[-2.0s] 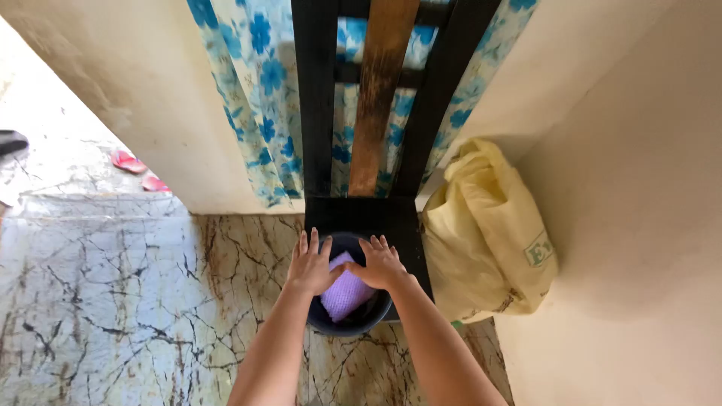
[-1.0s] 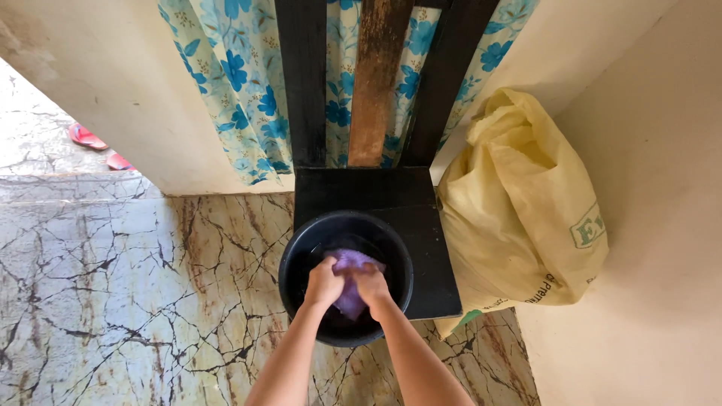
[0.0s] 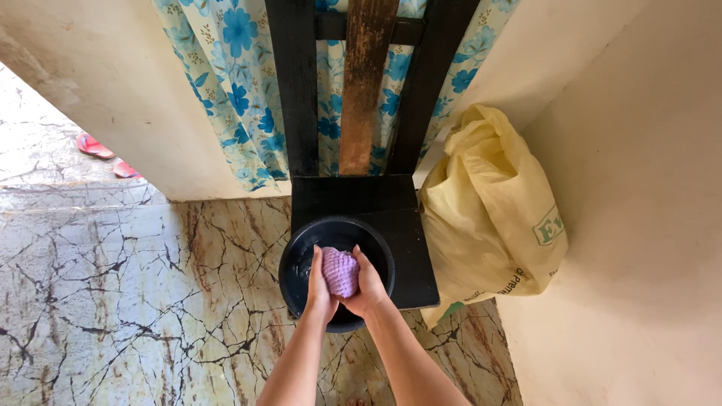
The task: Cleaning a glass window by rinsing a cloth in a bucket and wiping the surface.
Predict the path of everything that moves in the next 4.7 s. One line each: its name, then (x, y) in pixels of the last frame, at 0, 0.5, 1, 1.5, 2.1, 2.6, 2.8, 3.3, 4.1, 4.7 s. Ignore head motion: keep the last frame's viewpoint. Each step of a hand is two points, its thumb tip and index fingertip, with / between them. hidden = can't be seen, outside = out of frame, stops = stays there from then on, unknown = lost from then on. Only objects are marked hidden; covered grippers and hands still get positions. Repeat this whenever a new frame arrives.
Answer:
purple knitted cloth: (340, 272) (341, 272) (354, 271) (361, 275) (358, 285) (347, 273) (345, 276) (368, 253) (564, 333) outside
left hand: (315, 249)/(338, 251) (349, 268)/(337, 263) (356, 261)/(349, 244) (352, 247)/(356, 263) (344, 262)/(349, 270) (341, 261)/(327, 257) (329, 262)/(327, 263) (363, 215)/(348, 219) (597, 309)/(605, 293) outside
right hand: (357, 248)/(336, 255) (357, 259)/(333, 275) (364, 263)/(358, 260) (373, 261)/(356, 263) (362, 267)/(361, 269) (355, 275)/(353, 256) (348, 271)/(352, 250) (371, 269)/(378, 259) (590, 343)/(582, 316) outside

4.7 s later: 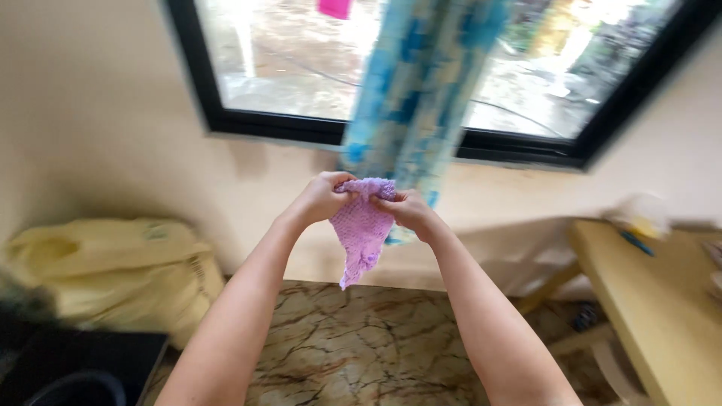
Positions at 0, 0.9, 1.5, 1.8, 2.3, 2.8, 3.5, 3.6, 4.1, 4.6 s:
purple knitted cloth: (363, 222) (550, 208) (532, 128) (533, 82) (480, 161) (481, 153) (520, 101) (531, 93) (548, 51) (546, 50)
left hand: (355, 196)/(358, 185) (573, 175)/(581, 170) (511, 109)/(526, 100) (501, 81)/(501, 63) (470, 115)/(467, 100) (464, 161)/(467, 153) (517, 111)/(522, 90) (515, 96)/(522, 75) (521, 40)/(528, 30) (536, 81)/(535, 60)
right hand: (372, 200)/(375, 209) (548, 221)/(554, 199) (541, 142)/(540, 138) (533, 100)/(551, 79) (490, 128)/(488, 111) (469, 163)/(480, 163) (521, 113)/(513, 115) (530, 112)/(527, 107) (519, 78)/(529, 60) (511, 80)/(515, 59)

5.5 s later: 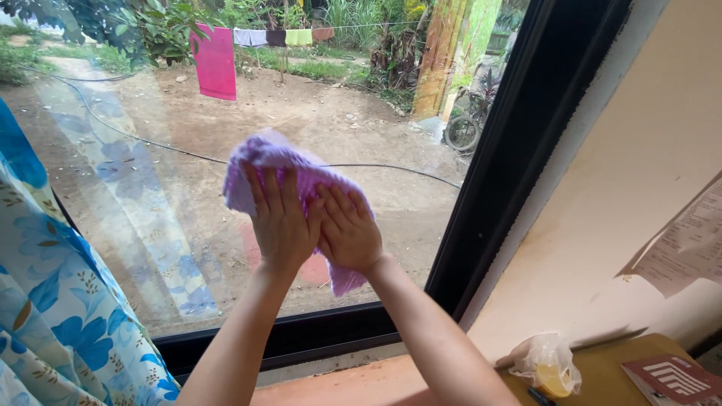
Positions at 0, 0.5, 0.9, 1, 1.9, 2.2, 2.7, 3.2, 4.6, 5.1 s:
purple knitted cloth: (305, 197) (275, 175) (254, 240) (240, 222) (218, 263) (193, 182) (266, 235) (366, 186) (330, 179) (328, 263)
left hand: (320, 199)/(289, 168) (274, 166)/(239, 135) (249, 241)/(199, 225) (237, 223)/(175, 207) (214, 266)/(149, 256) (199, 168)/(116, 136) (275, 237)/(238, 208) (368, 181)/(359, 146) (334, 172)/(304, 130) (328, 271)/(315, 242)
right hand: (315, 231)/(316, 198) (293, 210)/(297, 182) (276, 264)/(275, 235) (269, 247)/(261, 216) (248, 278)/(224, 262) (234, 200)/(211, 169) (291, 252)/(284, 226) (375, 199)/(381, 170) (350, 186)/(355, 151) (337, 282)/(335, 258)

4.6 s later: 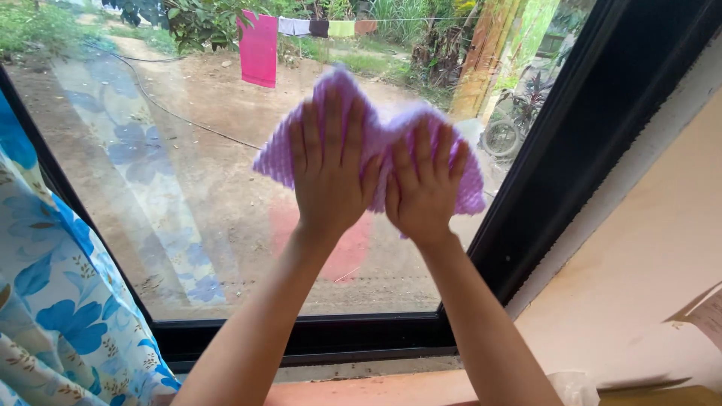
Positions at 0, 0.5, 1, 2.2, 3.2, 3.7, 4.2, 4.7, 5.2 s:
purple knitted cloth: (376, 156) (359, 247) (454, 99) (392, 119) (405, 60) (370, 149) (341, 36) (275, 103) outside
left hand: (379, 151)/(353, 103) (358, 255)/(348, 224) (462, 91)/(454, 36) (393, 114)/(369, 66) (405, 48)/outside (367, 152)/(333, 118) (339, 27)/outside (276, 101)/(226, 60) outside
right hand: (392, 169)/(402, 131) (365, 268)/(366, 244) (461, 116)/(475, 76) (402, 128)/(411, 90) (413, 67)/(430, 16) (377, 157)/(372, 127) (351, 42)/outside (286, 109)/(276, 66) (235, 3)/outside

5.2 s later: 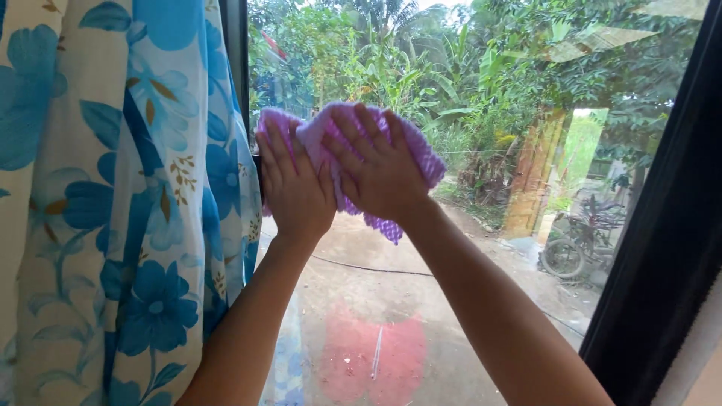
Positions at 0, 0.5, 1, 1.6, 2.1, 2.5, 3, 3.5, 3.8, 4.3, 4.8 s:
purple knitted cloth: (333, 164) (360, 186) (371, 104) (468, 197) (542, 115) (542, 156) (541, 177) (532, 165) (463, 242) (422, 209) (371, 318)
left hand: (329, 161)/(288, 126) (356, 178)/(321, 143) (361, 87)/(318, 41) (468, 191)/(451, 147) (543, 92)/(533, 40) (547, 141)/(534, 92) (547, 167)/(548, 122) (534, 154)/(524, 107) (461, 242)/(447, 203) (421, 206)/(406, 165) (367, 318)/(348, 284)
right hand: (339, 167)/(326, 129) (368, 189)/(359, 151) (385, 114)/(378, 66) (477, 209)/(477, 172) (551, 119)/(556, 74) (549, 165)/(567, 120) (546, 186)/(564, 149) (539, 173)/(556, 133) (468, 249)/(477, 214) (428, 217)/(430, 184) (374, 323)/(374, 293)

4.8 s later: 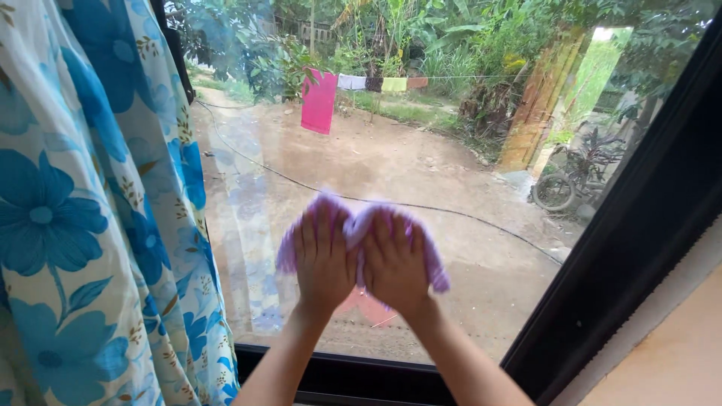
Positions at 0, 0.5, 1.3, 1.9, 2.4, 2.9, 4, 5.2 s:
purple knitted cloth: (360, 246) (338, 219) (305, 314) (345, 247) (375, 303) (432, 239) (505, 221) (451, 227)
left hand: (356, 246)/(337, 213) (336, 219)/(316, 185) (301, 322)/(279, 296) (344, 249)/(330, 215) (371, 308)/(368, 279) (430, 237)/(428, 201) (508, 214)/(515, 176) (450, 223)/(447, 186)
right hand: (362, 251)/(364, 222) (341, 228)/(337, 200) (308, 332)/(302, 306) (347, 257)/(350, 232) (380, 317)/(384, 298) (434, 247)/(446, 222) (499, 222)/(522, 195) (451, 243)/(465, 214)

